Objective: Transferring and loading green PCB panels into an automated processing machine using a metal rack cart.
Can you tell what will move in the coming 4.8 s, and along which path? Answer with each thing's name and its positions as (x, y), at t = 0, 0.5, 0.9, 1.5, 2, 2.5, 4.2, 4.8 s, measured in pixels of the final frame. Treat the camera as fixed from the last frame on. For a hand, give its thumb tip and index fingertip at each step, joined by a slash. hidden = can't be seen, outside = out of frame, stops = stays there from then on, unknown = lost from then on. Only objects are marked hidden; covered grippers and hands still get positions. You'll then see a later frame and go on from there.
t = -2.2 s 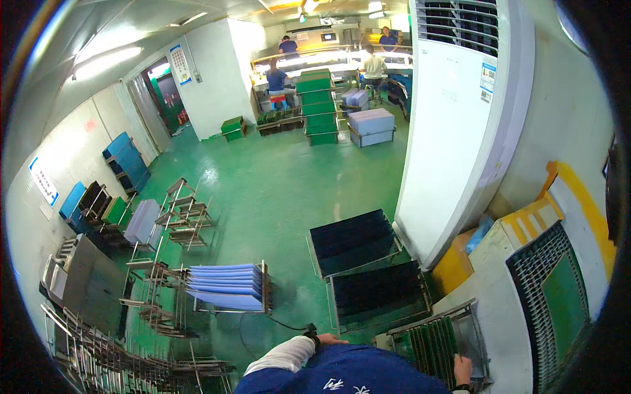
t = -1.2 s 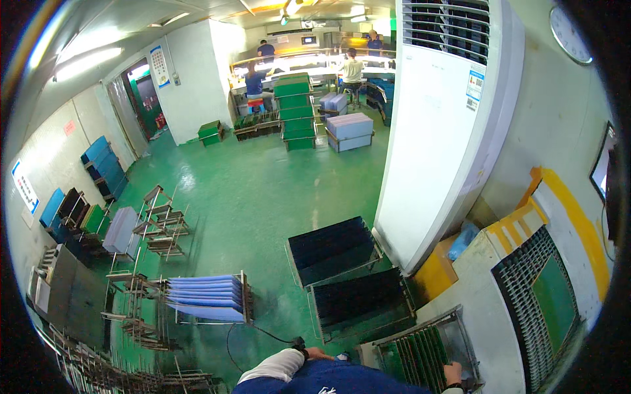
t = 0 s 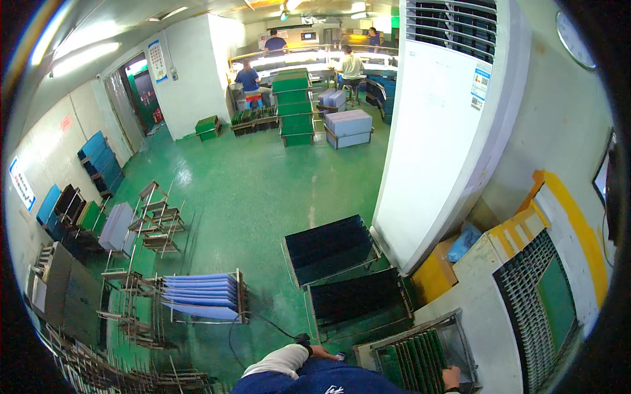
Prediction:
left hand: (337, 360)/(329, 360) (335, 357)/(330, 358) (333, 357)/(327, 357) (335, 356)/(325, 356) (333, 357)/(320, 358) (334, 359)/(326, 359) (327, 374)/(331, 369) (322, 384)/(332, 373)

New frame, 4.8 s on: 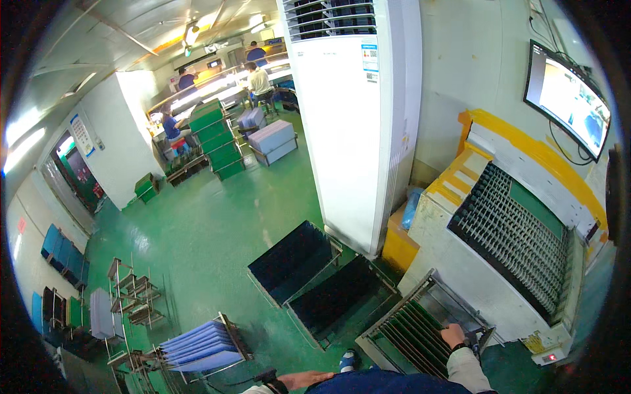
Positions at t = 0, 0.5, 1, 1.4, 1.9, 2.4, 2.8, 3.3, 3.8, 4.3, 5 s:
green PCB panel: (432, 324) (432, 324) (437, 320) (468, 310) (524, 272) (536, 244) (537, 241) (538, 235) (535, 225) stops
left hand: (328, 387)/(334, 373) (328, 369)/(333, 372) (330, 365)/(333, 364) (331, 360)/(331, 359) (329, 357)/(328, 354) unknown
right hand: (443, 332)/(447, 331) (442, 332)/(445, 332) (446, 331)/(453, 328) (484, 322)/(491, 320) (541, 296)/(541, 290) (533, 269)/(529, 269) (531, 266)/(526, 268) (531, 260)/(525, 266) (527, 256)/(520, 263) (441, 331)/(442, 336) (437, 331)/(440, 334)

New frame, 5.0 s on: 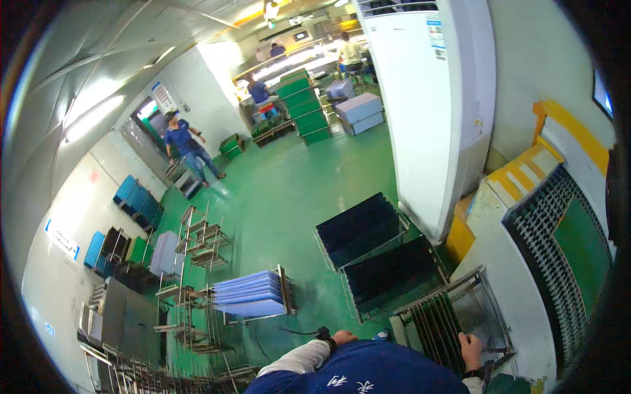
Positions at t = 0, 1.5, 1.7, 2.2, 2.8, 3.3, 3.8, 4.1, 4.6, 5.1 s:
green PCB panel: (454, 323) (454, 323) (454, 323) (462, 326) (491, 319) (554, 301) (546, 300) (544, 293) (545, 291) (553, 293)
right hand: (463, 335)/(465, 338) (466, 342)/(468, 341) (468, 342)/(471, 343) (472, 343)/(479, 342) (512, 349)/(519, 345) (546, 355)/(550, 352) (529, 344)/(534, 337) (535, 332)/(531, 330) (537, 329)/(534, 325) (542, 330)/(537, 328)

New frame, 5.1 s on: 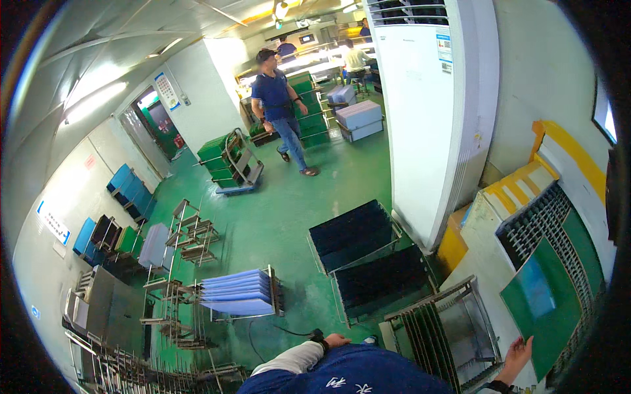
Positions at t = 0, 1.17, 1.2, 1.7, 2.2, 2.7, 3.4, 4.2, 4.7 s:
green PCB panel: (542, 303) (545, 295) (546, 296) (558, 285) (569, 281) (572, 276) (565, 261) stops
left hand: (352, 340)/(345, 343) (351, 341)/(346, 343) (351, 342)/(346, 343) (338, 337)/(335, 338) (333, 339)/(337, 337) (331, 341)/(334, 336) (340, 340)/(334, 342) (341, 344)/(336, 346) (340, 347)/(335, 350)
right hand: (532, 338)/(526, 336) (538, 327)/(532, 328) (538, 327)/(532, 328) (530, 318)/(532, 319) (540, 304)/(553, 297) (547, 298)/(559, 292) (448, 341)/(452, 341) (451, 344)/(453, 351) (452, 343)/(454, 353)

